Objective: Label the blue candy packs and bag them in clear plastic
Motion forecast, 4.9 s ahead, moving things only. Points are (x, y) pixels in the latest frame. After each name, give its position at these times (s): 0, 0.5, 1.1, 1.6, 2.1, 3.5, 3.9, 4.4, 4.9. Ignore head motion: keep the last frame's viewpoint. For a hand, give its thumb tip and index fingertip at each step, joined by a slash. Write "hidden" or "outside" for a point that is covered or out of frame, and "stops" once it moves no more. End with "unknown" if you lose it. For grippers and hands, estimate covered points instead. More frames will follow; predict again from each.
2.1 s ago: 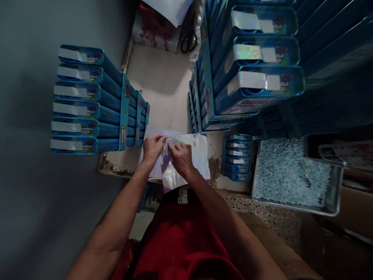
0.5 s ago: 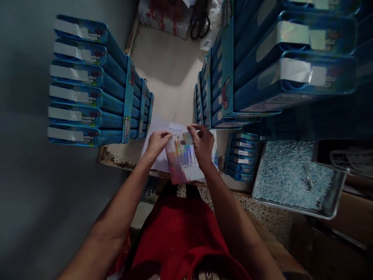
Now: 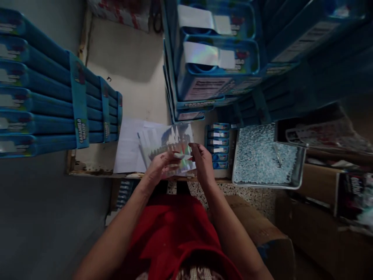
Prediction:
holographic sticker sheet: (168, 148) (168, 148) (168, 148) (177, 150) (166, 156) (166, 150) (169, 149) stops
holographic sticker strip: (184, 156) (215, 165) (215, 157) (219, 158) stops
holographic sticker strip: hidden hidden hidden hidden hidden (169, 151) (190, 168) (206, 168) (217, 167)
left hand: (174, 153)/(178, 155) (209, 163)/(207, 167) (213, 156)/(208, 159) (177, 138)/(175, 136) (157, 134)/(156, 135) (154, 131)/(153, 127) (185, 160)/(187, 164) (203, 165)/(202, 167) (214, 165)/(212, 165)
right hand: (193, 144)/(188, 146) (221, 164)/(227, 157) (225, 155)/(228, 150) (231, 159)/(238, 157) (164, 138)/(162, 130) (170, 151)/(174, 154) (198, 170)/(201, 172) (216, 172)/(215, 175) (226, 166)/(225, 168)

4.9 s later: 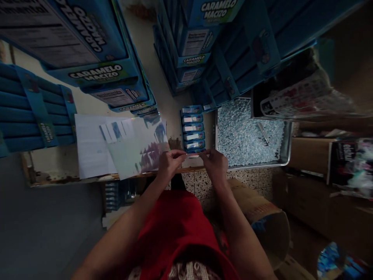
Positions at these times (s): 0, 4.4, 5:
bundle of six blue candy packs: (193, 129) (189, 144) (191, 148)
holographic sticker strip: hidden (212, 193) (191, 140)
left hand: (187, 155)/(187, 154) (190, 156)/(180, 147) (171, 139)/(186, 144)
right hand: (202, 153)/(202, 155) (206, 173)/(203, 170) (202, 142)/(202, 127)

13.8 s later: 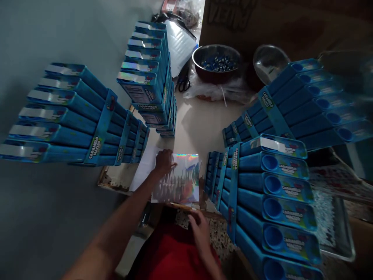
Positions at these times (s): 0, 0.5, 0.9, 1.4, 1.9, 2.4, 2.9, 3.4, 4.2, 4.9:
holographic sticker sheet: (176, 178) (170, 180) (173, 184) (172, 185) (170, 184) (169, 184) (170, 180) stops
holographic sticker strip: hidden hidden hidden hidden hidden hidden (167, 179) (175, 185) (268, 162) (262, 160)
holographic sticker strip: hidden hidden hidden hidden hidden hidden hidden hidden (344, 227) (313, 203)
left hand: (178, 162)/(175, 154) (174, 162)/(176, 156) (173, 160)/(174, 158) (170, 162)/(171, 160) (169, 163)/(171, 161) (169, 163)/(171, 161) (170, 158)/(172, 157) (163, 172)/(174, 175) (251, 157)/(240, 151) (253, 157)/(246, 156)
right hand: (186, 209)/(185, 208) (181, 162)/(180, 154) (178, 171)/(176, 161) (178, 175)/(177, 175) (176, 178)/(175, 178) (176, 173)/(174, 173) (172, 182)/(172, 185) (174, 195)/(181, 199) (295, 165)/(303, 179) (285, 158)/(286, 167)

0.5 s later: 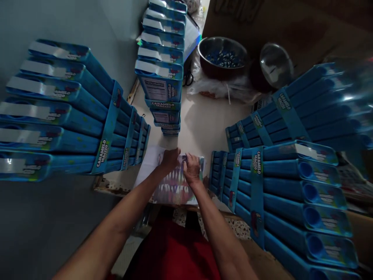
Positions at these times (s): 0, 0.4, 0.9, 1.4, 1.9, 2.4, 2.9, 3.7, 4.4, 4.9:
holographic sticker sheet: (176, 180) (180, 185) (181, 187) (179, 186) (177, 185) (177, 182) (176, 179) stops
holographic sticker strip: hidden hidden hidden hidden hidden (176, 181) (193, 190) (328, 174) (303, 167) (296, 166)
holographic sticker strip: hidden hidden hidden hidden hidden hidden hidden outside (365, 213) (360, 205)
left hand: (178, 161)/(180, 155) (178, 159)/(179, 158) (176, 162)/(177, 160) (175, 163)/(176, 161) (175, 163)/(176, 161) (175, 159)/(177, 157) (179, 176)/(187, 177) (314, 169)/(301, 163) (302, 167)/(293, 165) (286, 164)/(269, 154)
right hand: (186, 161)/(185, 153) (183, 171)/(181, 161) (187, 176)/(186, 177) (184, 179)/(183, 179) (183, 174)/(181, 174) (182, 184)/(182, 187) (196, 202)/(201, 205) (368, 180)/(365, 192) (326, 165)/(322, 173) (321, 164)/(351, 170)

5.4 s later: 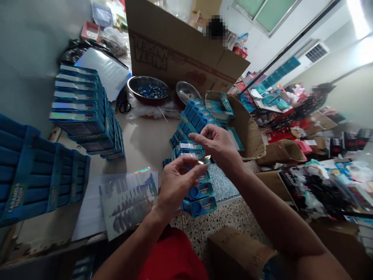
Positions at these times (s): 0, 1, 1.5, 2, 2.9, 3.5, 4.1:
holographic sticker sheet: (129, 202) (129, 202) (129, 202) (133, 200) (127, 207) (123, 201) (121, 206)
holographic sticker strip: (204, 160) (189, 165) stops
holographic sticker strip: hidden hidden hidden hidden hidden (136, 196) (146, 230)
left hand: (206, 164)/(200, 164) (187, 166)/(179, 171) (185, 167)/(177, 171) (133, 183)/(130, 175) unknown
right hand: (187, 132)/(202, 140) (196, 164)/(204, 158) (193, 163)/(199, 156) (152, 225)/(156, 231) (138, 186)/(134, 179) (141, 200)/(142, 202) (157, 230)/(156, 234)

